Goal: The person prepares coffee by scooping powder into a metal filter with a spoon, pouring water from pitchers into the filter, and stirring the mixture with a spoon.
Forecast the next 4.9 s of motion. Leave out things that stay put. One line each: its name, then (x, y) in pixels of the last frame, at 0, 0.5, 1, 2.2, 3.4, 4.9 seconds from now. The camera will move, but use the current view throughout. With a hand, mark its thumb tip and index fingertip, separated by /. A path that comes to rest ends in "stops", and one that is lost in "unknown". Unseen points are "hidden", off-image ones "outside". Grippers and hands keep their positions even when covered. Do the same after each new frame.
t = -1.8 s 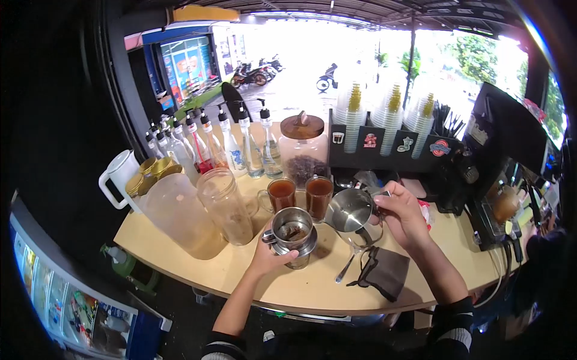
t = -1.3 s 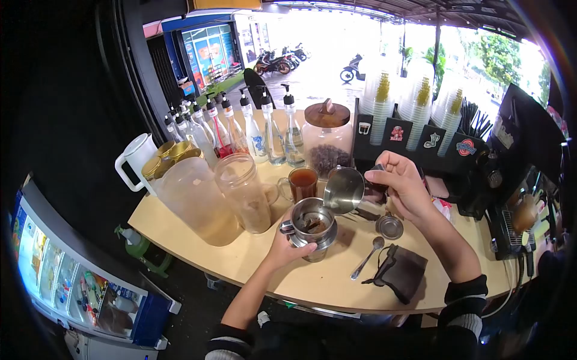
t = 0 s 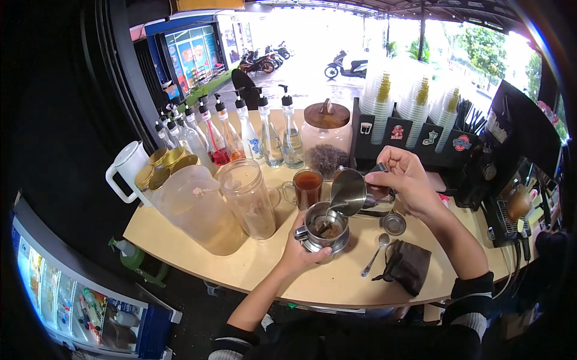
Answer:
small stainless steel pitcher: (352, 192) (356, 191) (358, 184) (357, 183) (370, 227) (357, 235)
metal spoon: (376, 254) (376, 254) (376, 254) (376, 254) (376, 254) (398, 212)
left hand: (335, 250)/(320, 206) (333, 251)/(319, 208) (333, 251)/(318, 209) (331, 249)/(319, 209) (325, 249)/(311, 215) (321, 253)/(303, 207)
right hand: (369, 178)/(380, 168) (373, 174)/(386, 167) (376, 168)/(388, 160) (380, 164)/(393, 157) (382, 211)/(390, 214) (417, 201)/(415, 197)

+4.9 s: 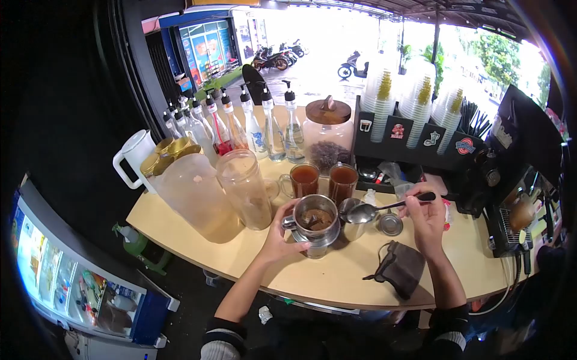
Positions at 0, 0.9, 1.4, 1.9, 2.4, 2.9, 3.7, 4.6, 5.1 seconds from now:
round steel coffee drip filter: (316, 220) (314, 219) (315, 219) (315, 219) (315, 218) (310, 210) (314, 214) stops
metal spoon: (387, 208) (324, 212) (331, 222) (335, 222) (328, 214) (325, 213) (336, 224) (341, 223) (334, 216)
left hand: (310, 246)/(296, 199) (311, 244)/(312, 199) (306, 242)/(310, 194) (323, 240)/(304, 200) (324, 239)/(309, 202) (320, 228)/(303, 184) (308, 239)/(312, 193) (316, 236)/(306, 192) (315, 238)/(307, 195)
right hand: (408, 199)/(406, 195) (328, 216)/(325, 211) (335, 229)/(330, 221) (339, 223)/(332, 221) (331, 217)/(325, 215) (335, 212)/(328, 212) (343, 226)/(333, 226) (346, 223)/(339, 223) (340, 219)/(335, 219)

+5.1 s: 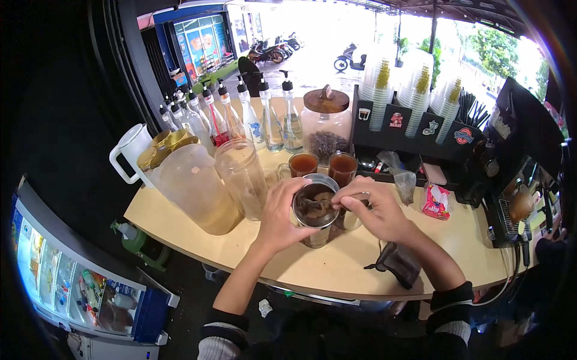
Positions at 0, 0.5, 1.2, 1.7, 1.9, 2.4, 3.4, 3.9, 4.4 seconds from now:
metal spoon: (336, 202) (333, 203) (334, 201) (336, 202) (339, 199) (336, 199) (332, 186) (317, 192) (332, 212)
right hand: (343, 205)/(337, 205) (338, 207)/(333, 205) (341, 202)/(335, 204) (341, 203)/(337, 207) (343, 200)/(339, 202) (338, 200)/(334, 200) (334, 187)/(332, 189) (314, 196)/(318, 194) (333, 220)/(332, 215)

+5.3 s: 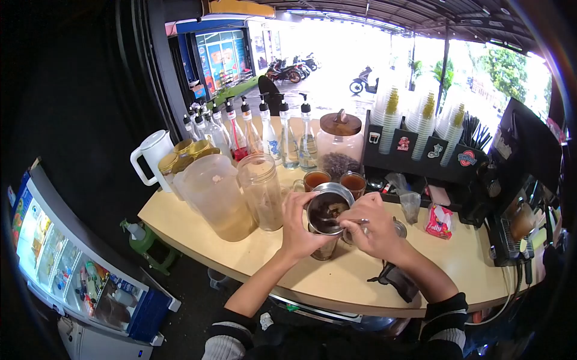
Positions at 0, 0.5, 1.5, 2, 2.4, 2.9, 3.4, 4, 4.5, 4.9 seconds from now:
round steel coffee drip filter: (329, 211) (328, 208) (326, 204) (324, 212) (322, 219) (327, 224) stops
small stainless steel pitcher: (349, 237) (349, 237) (349, 237) (349, 237) (349, 237) (349, 237) (361, 224) (379, 207) (358, 183) (351, 185)
metal spoon: (344, 221) (349, 217) (347, 215) (352, 207) (349, 214) (326, 211) (305, 199) (297, 195) stops
left hand: (339, 228)/(316, 193) (338, 227)/(315, 191) (333, 224)/(316, 186) (338, 229)/(318, 193) (336, 234)/(314, 199) (331, 219)/(326, 208) (310, 198)/(309, 196) (296, 195)/(300, 199) (298, 192)/(303, 195) (297, 192)/(302, 191)
right hand: (341, 226)/(340, 222) (347, 224)/(345, 220) (348, 220)/(344, 217) (356, 202)/(349, 204) (349, 208)/(346, 211) (329, 214)/(333, 206) (376, 217)/(376, 222) (400, 193)/(399, 200) (376, 170)/(388, 173) (366, 171)/(380, 172)

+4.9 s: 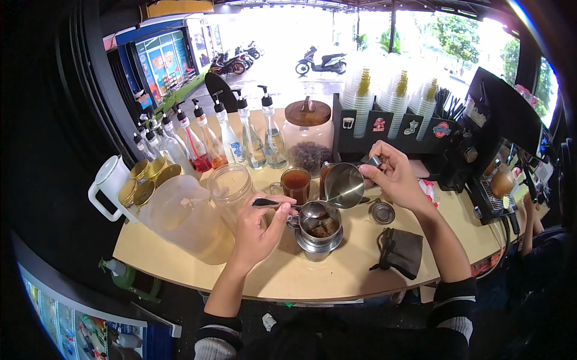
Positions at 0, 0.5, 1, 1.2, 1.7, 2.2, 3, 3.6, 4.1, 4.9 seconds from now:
small stainless steel pitcher: (346, 185) (343, 187) (348, 186) (343, 187) (333, 184) (346, 182) (350, 188) (361, 193) (349, 186) (369, 214)
metal spoon: (288, 205) (288, 206) (278, 202) (274, 203) (271, 209) (273, 210) (279, 213) (283, 212) (281, 214) (300, 224)
left hand: (287, 206)/(292, 203) (286, 205)/(290, 203) (276, 202)/(281, 199) (271, 203)/(277, 202) (266, 208)/(270, 205) (267, 208)/(272, 206) (278, 211)/(282, 209) (281, 211)/(285, 212) (280, 213)/(284, 211) (303, 223)/(302, 214)
right hand: (360, 168)/(374, 166) (357, 171)/(372, 168) (363, 171)/(376, 167) (359, 169)/(373, 166) (348, 166)/(362, 164) (360, 166)/(376, 163) (366, 171)/(380, 165) (378, 176)/(392, 172) (364, 169)/(379, 166) (376, 193)/(380, 194)

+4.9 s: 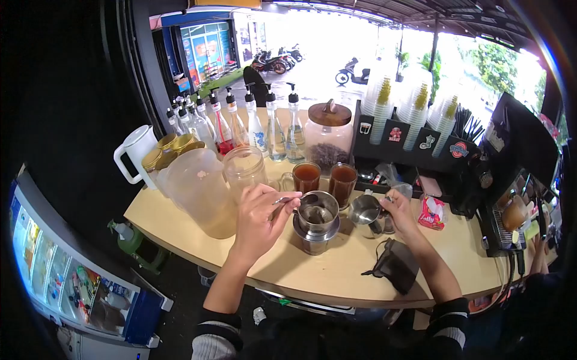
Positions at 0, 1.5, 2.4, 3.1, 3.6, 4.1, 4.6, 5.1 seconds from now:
round steel coffee drip filter: (317, 216) (318, 214) (321, 194) (322, 194) (321, 197) stops
small stainless steel pitcher: (368, 214) (366, 236) stops
metal spoon: (294, 202) (341, 209) (344, 204) (344, 201) (346, 195) (338, 194) (346, 188) (339, 198)
left hand: (297, 203)/(298, 194) (325, 231)/(309, 188) (326, 218)/(310, 175) (324, 218)/(313, 174) (313, 218)/(320, 176) (314, 219)/(327, 180) (311, 220)/(319, 179) (316, 221)/(322, 181)
right hand: (380, 198)/(384, 200) (347, 213)/(341, 206) (343, 213)/(341, 203) (346, 206)/(341, 199) (353, 190)/(347, 192) (333, 193)/(334, 195) (343, 186)/(343, 192) (337, 196)/(333, 197)

